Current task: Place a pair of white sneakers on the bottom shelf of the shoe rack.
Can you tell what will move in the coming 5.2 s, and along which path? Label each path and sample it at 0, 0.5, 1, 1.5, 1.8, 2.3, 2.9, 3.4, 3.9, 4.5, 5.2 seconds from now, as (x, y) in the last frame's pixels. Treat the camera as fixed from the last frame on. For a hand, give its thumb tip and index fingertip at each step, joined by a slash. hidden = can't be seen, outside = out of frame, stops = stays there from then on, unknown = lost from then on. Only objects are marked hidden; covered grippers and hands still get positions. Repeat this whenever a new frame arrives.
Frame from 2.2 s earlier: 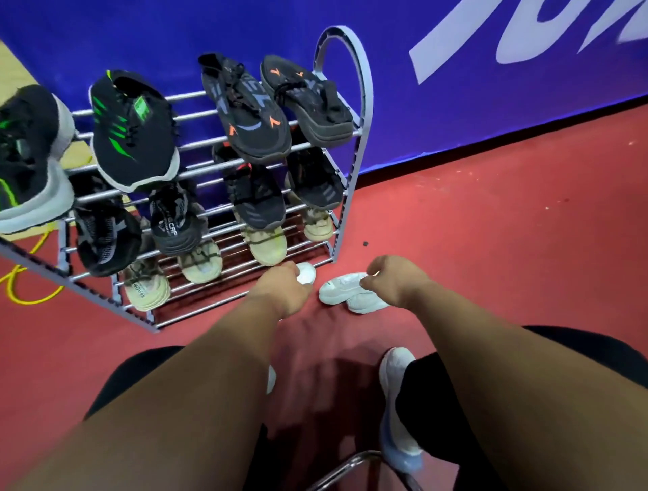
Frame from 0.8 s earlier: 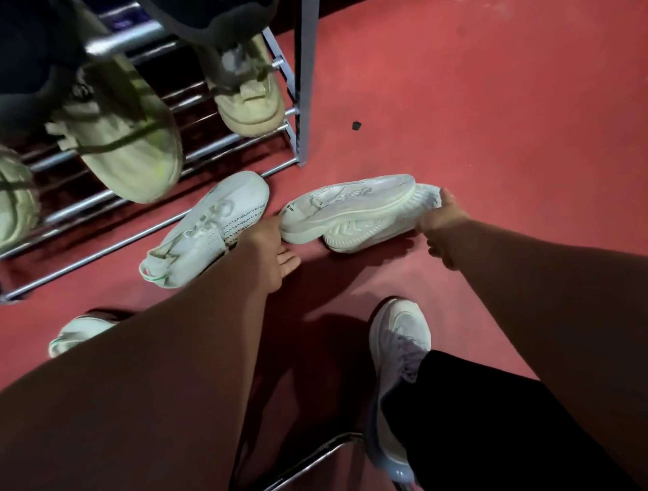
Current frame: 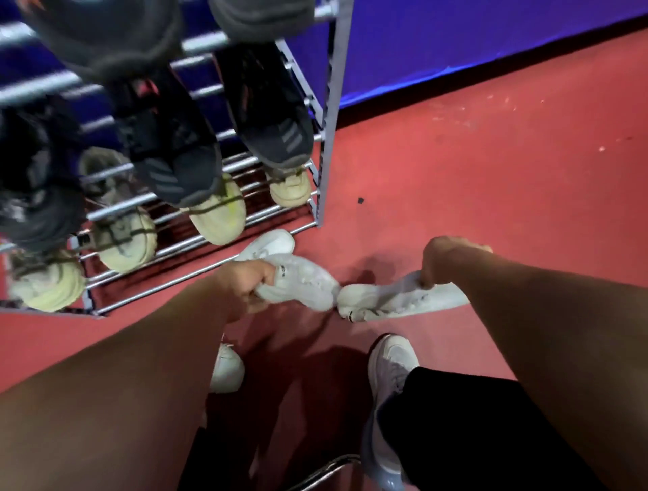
white sneaker with black heel mark: (296, 282) outside outside (138, 474) (162, 470) outside outside (47, 358) (84, 318) (98, 304) (96, 302)
plain white sneaker: (403, 298) (469, 299) (308, 402) (275, 357) (283, 354) (142, 440) (142, 348) (147, 306) (170, 280) (160, 281) (161, 272)
left hand: (273, 286)/(276, 278) (33, 397)/(32, 373) outside outside/(27, 334) (10, 404)/(73, 381) outside outside (87, 389)/(99, 382) (125, 330)/(127, 327) (114, 308)/(129, 313) (110, 312)/(117, 307)
right hand: (424, 286)/(436, 272) (503, 283)/(493, 299) (384, 362)/(356, 354) (354, 348)/(301, 330) (352, 343)/(304, 332) (218, 392)/(184, 410) (171, 333)/(171, 337) (174, 325)/(175, 313) (185, 290)/(180, 273) (166, 296)/(174, 293) (180, 278)/(176, 266)

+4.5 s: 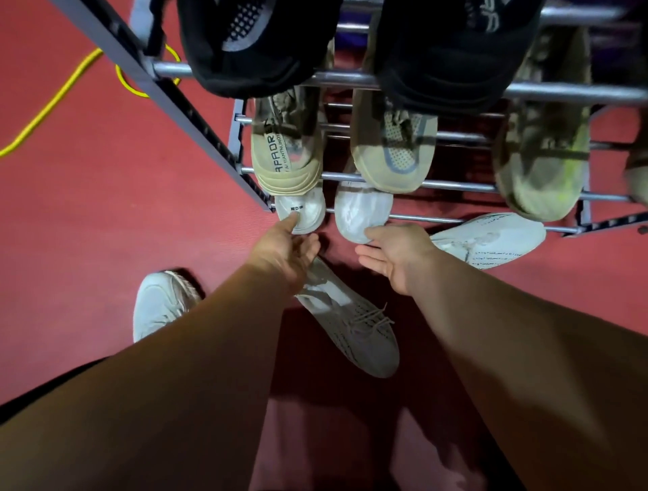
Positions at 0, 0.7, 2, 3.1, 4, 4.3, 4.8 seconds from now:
white sneaker with black heel mark: (301, 207) (298, 202) (301, 191) stops
plain white sneaker: (361, 210) (362, 198) (368, 186) stops
white knit sneaker with loose laces: (349, 319) (349, 319) (349, 319) (344, 333) (417, 364) (463, 370) (596, 448)
white knit sneaker with green heel stripe: (484, 242) (484, 242) (484, 242) (454, 264) (508, 265) (547, 272) outside
left hand: (301, 215)/(307, 227) (292, 216)/(299, 215) (373, 335)/(360, 349) (373, 386)/(361, 399) (404, 428)/(387, 434) (442, 440)/(453, 437) (590, 490)/outside
right hand: (364, 233)/(366, 231) (387, 219)/(382, 200) (441, 264)/(436, 232) (497, 219)/(518, 219) (482, 317)/(470, 320) (535, 314)/(527, 313) outside

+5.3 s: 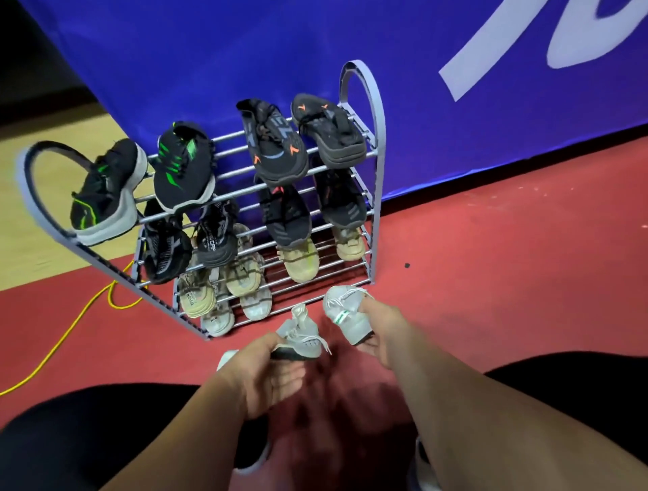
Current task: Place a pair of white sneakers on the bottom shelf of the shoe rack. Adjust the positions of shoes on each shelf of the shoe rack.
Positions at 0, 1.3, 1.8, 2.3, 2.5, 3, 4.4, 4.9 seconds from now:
white knit sneaker with loose laces: (301, 335) (309, 303) (306, 295) (308, 295) (311, 293) stops
white knit sneaker with green heel stripe: (348, 312) (342, 274) (342, 276) (337, 271) (339, 267) (339, 266) (348, 275) (348, 275)
left hand: (294, 348)/(304, 360) (313, 324)/(314, 318) (317, 302)/(318, 308) (317, 308)/(321, 308) (320, 302)/(324, 305) (315, 301)/(319, 301) (289, 306)/(282, 308) (184, 236)/(174, 223)
right hand: (352, 307)/(352, 309) (348, 291)/(346, 299) (347, 298)/(346, 307) (354, 287)/(351, 290) (355, 280)/(353, 284) (354, 284)/(349, 289) (347, 278)/(350, 288) (272, 185)/(299, 205)

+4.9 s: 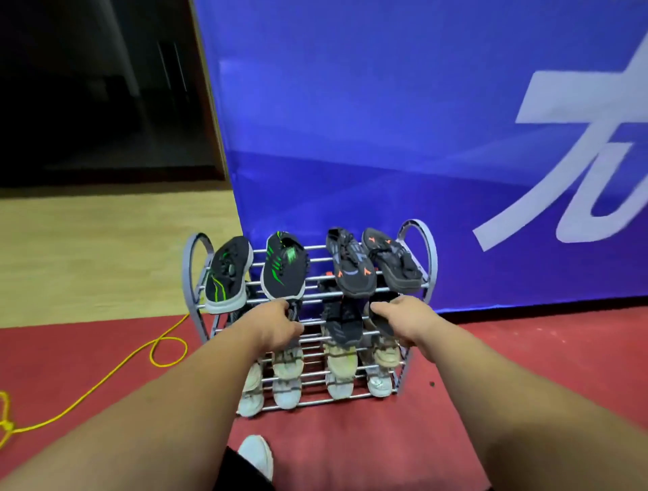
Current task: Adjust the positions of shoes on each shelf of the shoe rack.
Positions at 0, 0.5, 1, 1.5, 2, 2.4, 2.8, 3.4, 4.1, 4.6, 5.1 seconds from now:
black sneaker with orange marks: (350, 262) (350, 262) (350, 262) (350, 262) (350, 262) (350, 258) (351, 258) (345, 245) (351, 224) (366, 240) (367, 233)
black sneaker with orange marks: (392, 260) (392, 260) (392, 260) (392, 260) (392, 260) (388, 250) (387, 248) (390, 241) (380, 233) stops
left hand: (301, 326)/(288, 313) (292, 238)/(272, 226) (304, 183)/(278, 162) (325, 240)/(299, 221) (370, 279)/(348, 266) (380, 279)/(347, 254) (384, 285)/(350, 254) (366, 258)/(344, 243) (337, 231)/(337, 233) (335, 244)/(340, 243) (316, 235)/(312, 245)
right hand: (371, 305)/(385, 321) (362, 230)/(378, 236) (361, 193)/(380, 173) (396, 247)/(408, 233) (395, 273)/(403, 263) (387, 280)/(403, 256) (383, 280)/(402, 249) (380, 260)/(395, 243) (404, 215)/(390, 230) (416, 212)/(388, 226) (401, 222)/(399, 220)

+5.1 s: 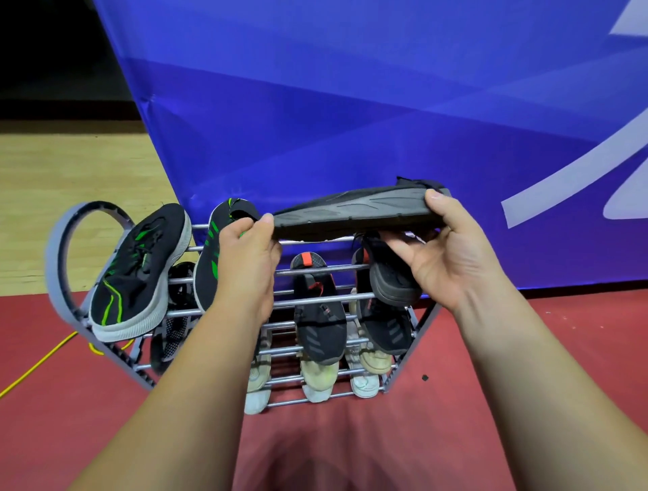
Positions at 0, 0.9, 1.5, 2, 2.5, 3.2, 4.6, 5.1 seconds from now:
black sneaker with orange marks: (359, 211) (318, 233) (322, 248) (340, 257) (360, 253) (363, 259) (143, 304) (143, 304)
black sneaker with orange marks: (390, 271) (390, 271) (390, 271) (388, 246) (394, 247) (394, 247) (310, 273) (310, 273)
black sneaker with green stripes and tongue label: (218, 248) (218, 248) (218, 248) (218, 248) (218, 248) (218, 248) (235, 254) (245, 247)
black sneaker with green stripes: (141, 271) (141, 271) (141, 271) (141, 271) (141, 271) (141, 271) (119, 266) (106, 268)
left hand: (275, 216)/(268, 233) (303, 259)/(315, 241) (314, 274)/(325, 257) (365, 310)/(331, 271) (369, 300)/(341, 263) (376, 298)/(342, 263) (176, 305)/(124, 284) (173, 295)/(118, 275)
right hand: (418, 200)/(414, 195) (319, 279)/(349, 224) (313, 282)/(343, 239) (369, 291)/(397, 267) (374, 292)/(398, 266) (382, 291)/(398, 269) (232, 297)/(234, 306) (262, 286)/(260, 271)

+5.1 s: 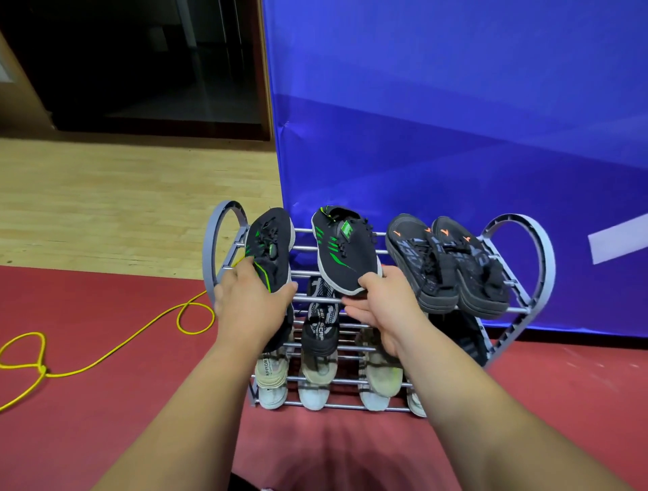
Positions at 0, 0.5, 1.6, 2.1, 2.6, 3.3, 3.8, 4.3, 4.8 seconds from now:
black sneaker with green stripes and tongue label: (346, 249) (389, 263) (355, 254) (341, 262) (339, 261) (326, 257) (326, 255) (321, 257) (325, 268)
black sneaker with green stripes: (269, 248) (267, 253) (267, 253) (267, 253) (262, 255) (260, 258) (270, 259) (266, 260) (268, 273)
left hand: (293, 280)/(250, 259) (300, 251)/(300, 250) (326, 280)/(322, 290) (333, 297)/(321, 295) (294, 292)/(254, 269) (286, 302)/(260, 273) (299, 298)/(265, 269) (292, 295)/(271, 274) (300, 312)/(262, 286)
right hand: (364, 283)/(360, 271) (460, 251)/(456, 259) (371, 257)/(369, 246) (350, 283)/(349, 268) (328, 309)/(343, 292) (312, 303)/(334, 270) (317, 302)/(340, 278) (312, 298)/(343, 314) (319, 315)/(347, 330)

